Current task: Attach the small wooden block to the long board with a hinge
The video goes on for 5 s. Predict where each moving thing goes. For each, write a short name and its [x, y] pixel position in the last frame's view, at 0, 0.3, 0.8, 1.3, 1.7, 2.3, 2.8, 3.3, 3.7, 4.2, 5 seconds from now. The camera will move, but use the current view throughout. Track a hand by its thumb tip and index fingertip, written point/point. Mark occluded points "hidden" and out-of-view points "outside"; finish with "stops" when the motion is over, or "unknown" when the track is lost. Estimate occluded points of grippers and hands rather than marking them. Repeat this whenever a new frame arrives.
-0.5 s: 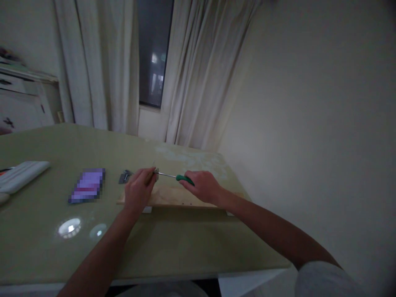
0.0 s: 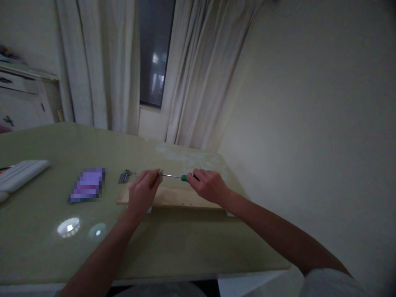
green-handled screwdriver: [183, 177] [182, 182] [186, 189] [184, 188] [184, 186] [191, 209] [188, 214] [190, 219] stops
small wooden block with metal hinge: [157, 177] [155, 177] [160, 179] [158, 179] [155, 178] [165, 189] [171, 187] [173, 190] [172, 190] [172, 192] [174, 192]
left hand: [159, 175]/[160, 170] [160, 175]/[160, 169] [163, 178]/[165, 172] [162, 177]/[162, 172] [161, 176]/[156, 168] [171, 186]/[169, 184] [173, 188]/[174, 188] [176, 190]/[174, 189] [176, 189]/[175, 188] [176, 192]/[178, 188] [178, 191]/[182, 187]
right hand: [188, 180]/[188, 182] [184, 187]/[186, 186] [186, 194]/[189, 194] [184, 189]/[186, 196] [187, 187]/[192, 197] [191, 218]/[194, 218] [186, 222]/[192, 219] [192, 223]/[191, 226] [194, 223]/[191, 227] [192, 222]/[189, 224] [188, 222]/[190, 224]

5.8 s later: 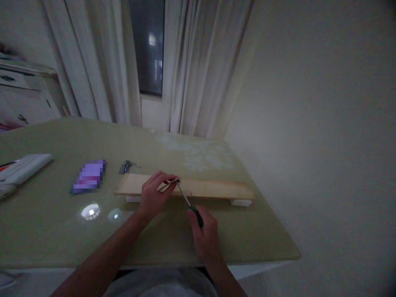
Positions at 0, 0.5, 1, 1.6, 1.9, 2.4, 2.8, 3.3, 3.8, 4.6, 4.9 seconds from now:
green-handled screwdriver: [191, 207] [190, 208] [189, 208] [191, 208] [191, 209] [191, 208] [192, 209] [192, 209] [191, 209] [193, 195] [188, 184]
small wooden block with metal hinge: [168, 184] [169, 186] [169, 186] [170, 186] [170, 186] [169, 186] [170, 187] [173, 187] [173, 187] [164, 178] [158, 173]
left hand: [176, 180]/[176, 179] [175, 182]/[178, 180] [175, 182]/[179, 180] [177, 182]/[181, 180] [177, 183]/[181, 180] [177, 183]/[180, 180] [177, 183]/[181, 181] [177, 183]/[182, 180] [177, 183]/[182, 180] [172, 175]/[173, 172] [165, 169]/[166, 164]
right hand: [189, 211]/[188, 210] [189, 213]/[188, 217] [189, 211]/[186, 218] [188, 210]/[190, 214] [189, 211]/[190, 221] [189, 210]/[190, 217] [187, 211]/[192, 217] [187, 211]/[191, 217] [186, 210]/[189, 216] [188, 201]/[191, 196] [188, 188]/[187, 184]

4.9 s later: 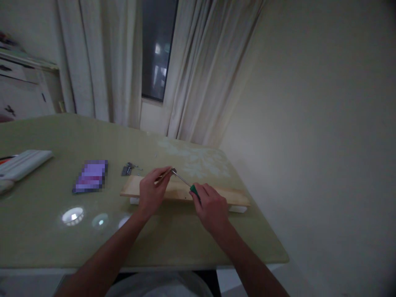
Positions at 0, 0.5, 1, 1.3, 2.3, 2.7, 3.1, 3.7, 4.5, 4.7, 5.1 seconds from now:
green-handled screwdriver: [192, 188] [193, 192] [202, 190] [193, 179] [193, 169] [202, 159] [202, 162] [210, 170] [210, 185] [209, 186] [210, 190]
small wooden block with metal hinge: [164, 177] [165, 177] [168, 177] [173, 172] [182, 171] [185, 167] [179, 174] [182, 177] [184, 189] [183, 188] [186, 183]
left hand: [171, 173]/[172, 168] [172, 175]/[175, 171] [168, 174]/[166, 167] [177, 173]/[176, 166] [181, 167]/[176, 163] [183, 160]/[177, 161] [177, 164]/[172, 163] [182, 168]/[179, 166] [184, 184]/[179, 180] [182, 184]/[179, 178] [178, 185]/[179, 187]
right hand: [192, 192]/[191, 188] [192, 193]/[188, 197] [193, 193]/[198, 189] [187, 175]/[184, 167] [194, 169]/[188, 166] [195, 158]/[193, 161] [190, 163]/[189, 168] [196, 167]/[195, 173] [195, 184]/[196, 185] [194, 185]/[195, 184] [194, 188]/[194, 187]

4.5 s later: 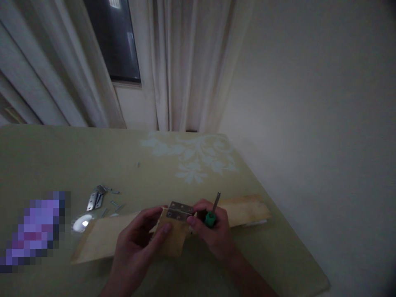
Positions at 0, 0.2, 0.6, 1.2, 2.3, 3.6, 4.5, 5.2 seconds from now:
green-handled screwdriver: [212, 214] [211, 218] [213, 232] [215, 223] [219, 217] [220, 211] [182, 216] [179, 217]
small wooden block with metal hinge: [172, 232] [171, 233] [172, 227] [174, 224] [179, 235] [186, 225] [156, 207] [151, 213]
left hand: [170, 225]/[165, 211] [168, 224]/[163, 212] [159, 235]/[161, 240] [164, 234]/[166, 233] [103, 187]/[105, 186] [174, 221]/[165, 208] [150, 201]/[144, 195] [142, 197]/[141, 196]
right hand: [188, 220]/[191, 217] [187, 223]/[189, 218] [188, 229]/[186, 235] [192, 225]/[190, 226] [194, 216]/[195, 217] [196, 205]/[198, 205] [182, 217]/[185, 216] [180, 218]/[184, 216]

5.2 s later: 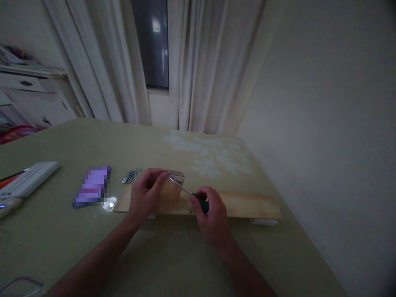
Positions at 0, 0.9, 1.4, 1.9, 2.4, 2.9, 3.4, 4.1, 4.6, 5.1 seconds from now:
green-handled screwdriver: [193, 196] [194, 194] [194, 197] [200, 177] [228, 154] [227, 157] [223, 156] [222, 155] [216, 154] [217, 153]
small wooden block with metal hinge: [171, 188] [167, 179] [162, 181] [161, 170] [184, 144] [181, 141] [180, 147] [181, 149] [178, 143] [179, 142]
left hand: [166, 174]/[165, 174] [167, 178]/[166, 173] [166, 180]/[169, 175] [166, 168]/[169, 161] [190, 137]/[191, 129] [183, 138]/[180, 127] [179, 139]/[177, 128] [184, 143]/[184, 134] [183, 140]/[182, 132] [181, 138]/[179, 130]
right hand: [194, 196]/[197, 197] [191, 197]/[193, 193] [189, 199]/[194, 201] [192, 181]/[206, 182] [226, 157]/[236, 150] [223, 159]/[227, 156] [221, 163]/[236, 162] [219, 159]/[231, 156] [214, 159]/[223, 158] [212, 156]/[222, 155]

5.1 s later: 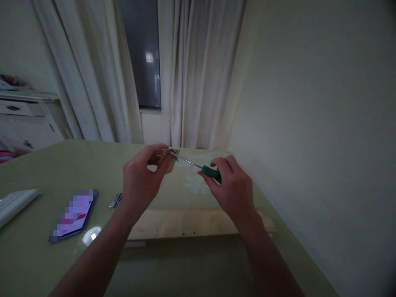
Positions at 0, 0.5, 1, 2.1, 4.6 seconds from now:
green-handled screwdriver: [204, 169] [206, 168] [196, 169] [224, 187] [199, 207]
small wooden block with metal hinge: [168, 161] [168, 161] [168, 167] [182, 200] hidden
left hand: [170, 157]/[168, 149] [170, 158]/[169, 150] [173, 160]/[170, 156] [195, 195]/[198, 192] unknown
right hand: [200, 172]/[209, 170] [202, 171]/[210, 170] [196, 172]/[203, 166] [235, 169]/[239, 171] [187, 194]/[189, 183]

